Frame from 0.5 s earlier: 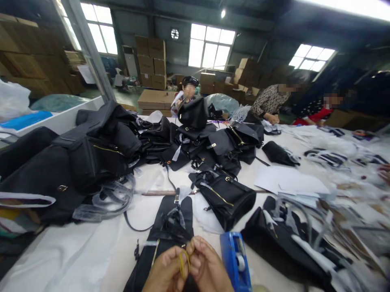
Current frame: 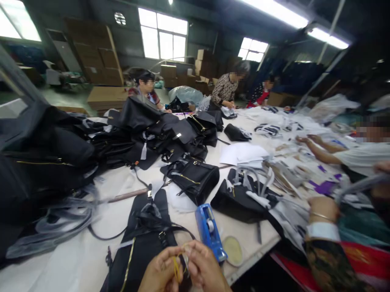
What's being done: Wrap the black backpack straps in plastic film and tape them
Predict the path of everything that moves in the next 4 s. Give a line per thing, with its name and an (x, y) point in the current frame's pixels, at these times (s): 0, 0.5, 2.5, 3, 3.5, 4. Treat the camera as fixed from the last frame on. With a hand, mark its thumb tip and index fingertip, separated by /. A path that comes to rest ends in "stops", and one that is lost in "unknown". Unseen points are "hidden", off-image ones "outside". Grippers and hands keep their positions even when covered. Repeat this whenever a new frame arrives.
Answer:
yellow rubber band: (177, 268) outside hidden hidden hidden hidden
right hand: (188, 248)/(183, 254) outside/(198, 280) unknown

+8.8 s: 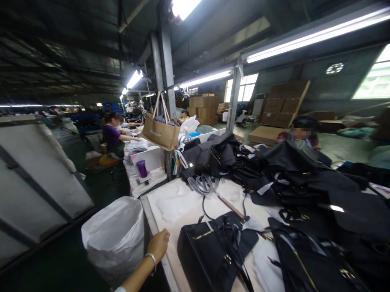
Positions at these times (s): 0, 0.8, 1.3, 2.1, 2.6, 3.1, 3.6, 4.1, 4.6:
black backpack with gold zipper: (214, 250) (214, 250) (214, 250) (214, 250) (214, 250) (214, 250) (210, 257) (210, 250) (213, 245)
clear plastic film sleeve: hidden hidden (173, 201) (194, 212) (194, 216) (191, 235) (192, 222) (184, 206) (188, 200)
left hand: (168, 235)/(169, 239) (163, 200)/(162, 199) (172, 201)/(166, 201) (199, 205)/(193, 212) (192, 212)/(193, 215) unknown

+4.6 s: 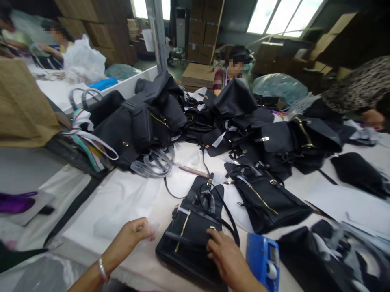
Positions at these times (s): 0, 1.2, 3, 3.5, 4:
black backpack with gold zipper: (196, 231) (199, 218) (202, 213) (202, 212) (199, 219)
clear plastic film sleeve: (150, 230) (174, 228) (176, 241) (175, 230) (178, 214)
left hand: (155, 231)/(151, 238) (180, 228)/(171, 226) (187, 226)/(179, 244) (189, 214)/(181, 231) (191, 202)/(185, 212)
right hand: (215, 254)/(209, 256) (208, 229)/(205, 235) (199, 238)/(193, 226) (200, 223)/(198, 221) (202, 206)/(201, 209)

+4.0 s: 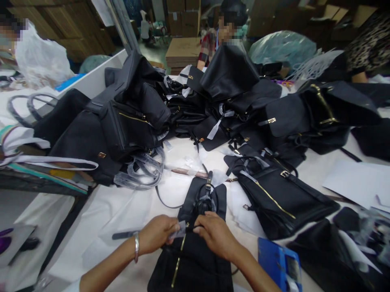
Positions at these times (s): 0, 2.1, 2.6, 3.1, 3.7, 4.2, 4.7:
clear plastic film sleeve: (174, 232) (187, 213) stops
clear plastic film sleeve: hidden (93, 265) outside (169, 277) outside (178, 265) (172, 259)
left hand: (182, 227)/(176, 241) (82, 288)/outside unknown

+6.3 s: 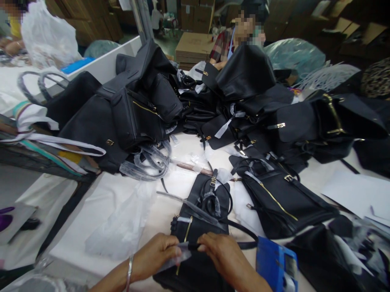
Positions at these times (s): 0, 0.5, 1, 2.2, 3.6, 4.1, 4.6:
black backpack with gold zipper: (198, 237) (198, 236) (197, 236) (198, 237) (199, 231) (202, 259) (200, 256)
clear plastic film sleeve: (178, 255) (175, 248) (185, 242) (193, 206) (194, 289) outside outside
left hand: (182, 250)/(180, 263) (180, 243)/(174, 258) (189, 236)/(182, 252) (213, 216)/(213, 217) (182, 276)/(176, 278) unknown
right hand: (207, 247)/(199, 250) (201, 245)/(198, 245) (208, 241)/(206, 243) (223, 223)/(220, 217) unknown

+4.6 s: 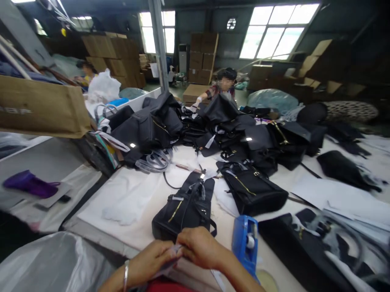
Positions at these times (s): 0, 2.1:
black backpack with gold zipper: (186, 213) (174, 203)
clear plastic film sleeve: (174, 255) (133, 231)
left hand: (177, 249)/(179, 256) (136, 222)/(130, 233)
right hand: (183, 250)/(180, 248) (152, 211)/(151, 217)

